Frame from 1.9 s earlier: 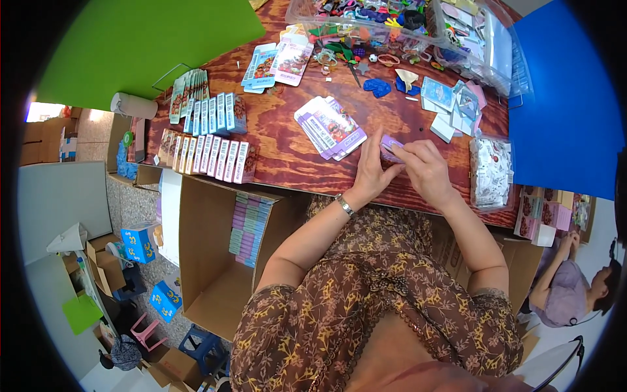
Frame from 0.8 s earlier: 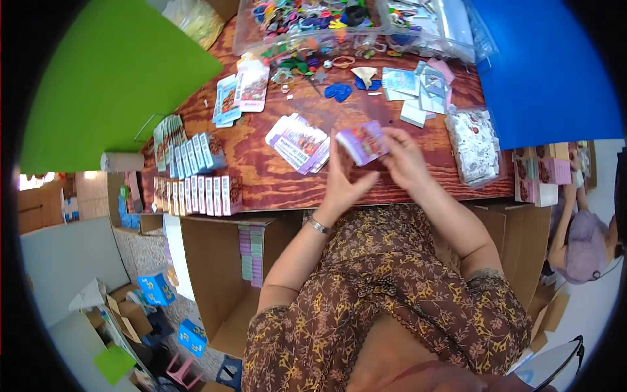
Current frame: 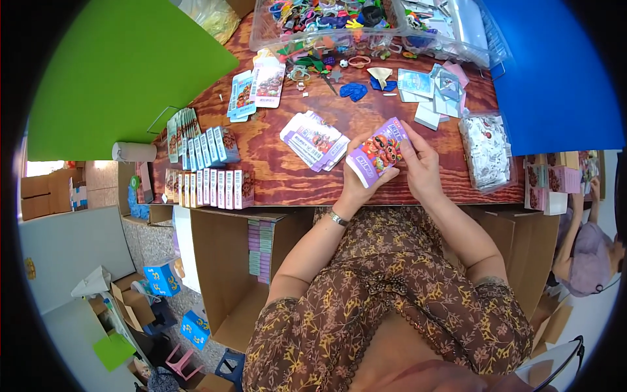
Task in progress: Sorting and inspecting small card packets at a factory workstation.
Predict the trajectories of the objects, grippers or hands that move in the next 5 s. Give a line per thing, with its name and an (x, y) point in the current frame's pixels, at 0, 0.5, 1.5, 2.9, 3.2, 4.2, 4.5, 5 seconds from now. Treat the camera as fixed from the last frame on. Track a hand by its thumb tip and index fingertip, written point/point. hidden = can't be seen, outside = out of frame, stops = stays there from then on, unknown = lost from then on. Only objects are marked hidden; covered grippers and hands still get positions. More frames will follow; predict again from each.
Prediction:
purple printed card box: (378, 153) (448, 127) stops
purple printed card box: (316, 138) (320, 136) (321, 147) (382, 164) (378, 161) (381, 164) (408, 130) (423, 119)
purple printed card box: hidden hidden hidden (316, 140) (316, 140) (316, 140) (315, 136) (336, 130)
left hand: (399, 173)/(369, 134) (336, 140)/(303, 119) (320, 143)/(292, 131) (393, 174)/(373, 151) (393, 171)/(364, 140) (392, 171)/(379, 144) (354, 139)/(315, 121) (346, 143)/(311, 114)
right hand: (403, 141)/(399, 124) (407, 121)/(407, 104) (331, 153)/(345, 148) (395, 153)/(390, 152) (392, 162)/(384, 151) (394, 160)/(390, 149) (422, 113)/(420, 101) (368, 147)/(367, 122)

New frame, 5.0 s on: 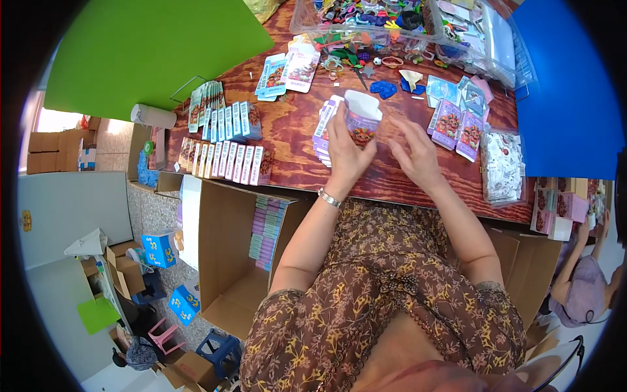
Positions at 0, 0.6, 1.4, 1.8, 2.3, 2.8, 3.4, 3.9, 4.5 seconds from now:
purple printed card box: (362, 122) (394, 146) (395, 156) (392, 157) (391, 162) (397, 166) (389, 161) stops
left hand: (369, 137)/(340, 104) (404, 168)/(386, 135) (403, 174)/(387, 148) (405, 173)/(375, 136) (396, 167)/(389, 141) (412, 179)/(390, 136) (408, 173)/(382, 146) (406, 174)/(381, 143) (402, 168)/(376, 137)
right hand: (390, 143)/(393, 119) (402, 162)/(400, 154) (409, 152)/(405, 144) (400, 154)/(397, 144) (400, 154)/(394, 137) (401, 156)/(392, 141) (400, 155)/(396, 148) (399, 167)/(385, 155) (401, 171)/(397, 143)

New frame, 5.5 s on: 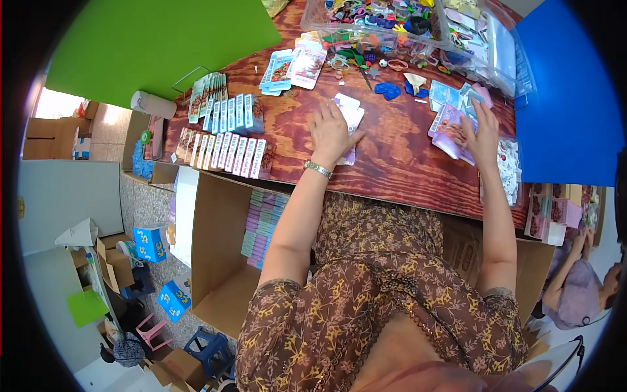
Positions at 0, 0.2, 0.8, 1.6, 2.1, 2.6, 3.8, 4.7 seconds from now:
purple printed card box: (344, 120) (345, 115) (347, 111) (390, 149) (395, 154) (389, 153) (435, 129) (440, 127)
purple printed card box: hidden hidden hidden (333, 126) (333, 126) (333, 126) (336, 121) (385, 146)
left hand: (358, 130)/(329, 100) (358, 134)/(327, 100) (360, 127)/(328, 91) (400, 166)/(375, 133) (403, 174)/(387, 144) (401, 170)/(378, 130) (360, 130)/(330, 98) (393, 162)/(377, 135)
right hand: (464, 118)/(471, 102) (437, 125)/(445, 101) (389, 147)/(389, 120) (400, 161)/(403, 153) (412, 143)/(406, 140) (401, 154)/(395, 144) (445, 121)/(449, 103) (395, 158)/(395, 148)

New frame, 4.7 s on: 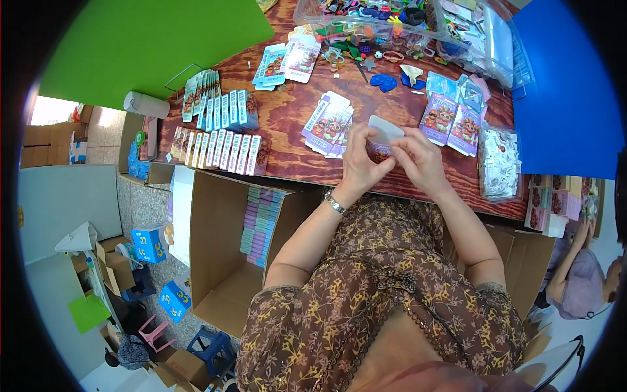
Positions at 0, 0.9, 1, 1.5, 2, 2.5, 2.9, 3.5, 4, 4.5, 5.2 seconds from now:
purple printed card box: (383, 139) (385, 147) (383, 145) (388, 143) (388, 145) (459, 124) (463, 130) stops
purple printed card box: (330, 122) (330, 122) (330, 122) (330, 122) (330, 122) (334, 118) (337, 109) (382, 140) (384, 152) (380, 148) (386, 142)
left hand: (391, 155)/(374, 128) (396, 161)/(376, 125) (396, 160)/(377, 124) (397, 157)/(374, 122) (397, 159)/(380, 120) (351, 130)/(321, 99) (348, 123)/(316, 91) (387, 156)/(373, 132) (396, 167)/(378, 135) (393, 162)/(372, 127) (390, 156)/(371, 120)
right hand: (393, 151)/(393, 141) (397, 147)/(391, 138) (397, 149)/(389, 141) (403, 152)/(400, 130) (400, 142)/(396, 130) (474, 107)/(472, 98) (425, 120)/(427, 100) (390, 149)/(388, 142) (396, 143)/(391, 138) (394, 151)/(386, 142) (394, 153)/(388, 131)

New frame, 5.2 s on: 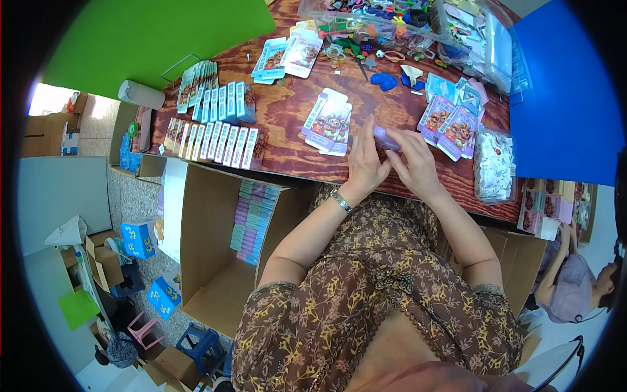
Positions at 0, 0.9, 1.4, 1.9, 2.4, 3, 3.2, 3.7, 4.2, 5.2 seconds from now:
purple printed card box: (386, 140) (394, 111) (398, 114) (421, 114) (384, 112) (369, 131) (385, 112) (393, 113) (379, 119) (374, 129)
light blue card packet: (441, 86) (441, 86) (441, 86) (434, 84) (408, 83) (400, 108) (413, 94) (428, 92) (406, 115) (382, 124)
left hand: (389, 154)/(372, 118) (354, 126)/(338, 86) (381, 131)/(360, 98) (422, 130)/(403, 89) (376, 117)/(372, 100) (381, 142)/(361, 114) (392, 140)/(364, 106) (388, 123)/(374, 102) (379, 140)/(364, 103) (371, 146)/(355, 112)
right hand: (394, 152)/(389, 129) (414, 106)/(411, 91) (439, 82)/(440, 66) (440, 91)/(445, 77) (425, 82)/(421, 73) (416, 109)/(414, 98) (425, 93)/(424, 83) (443, 89)/(442, 80) (422, 114)/(421, 102) (401, 124)/(390, 110)

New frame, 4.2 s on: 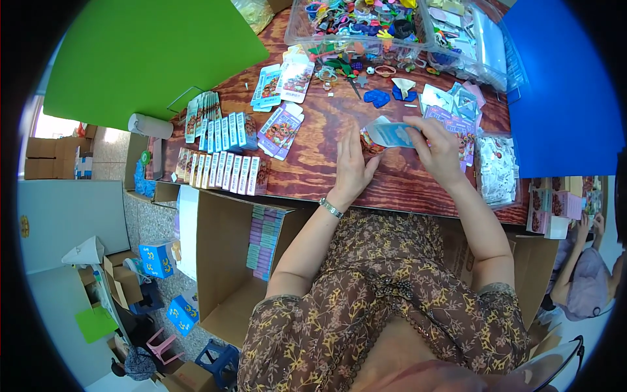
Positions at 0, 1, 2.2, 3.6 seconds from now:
purple printed card box: (373, 138) (369, 149) (352, 144) (372, 158)
light blue card packet: (392, 134) (372, 144) (351, 137) hidden
cream balloon: (403, 86) (403, 86) (390, 70) (379, 152)
left hand: (375, 158)/(356, 124) (368, 165)/(348, 134) (362, 159)/(332, 134) (382, 169)/(362, 139)
right hand: (410, 130)/(408, 118) (393, 141)/(381, 129) (389, 63)/(387, 63) (450, 158)/(450, 147)

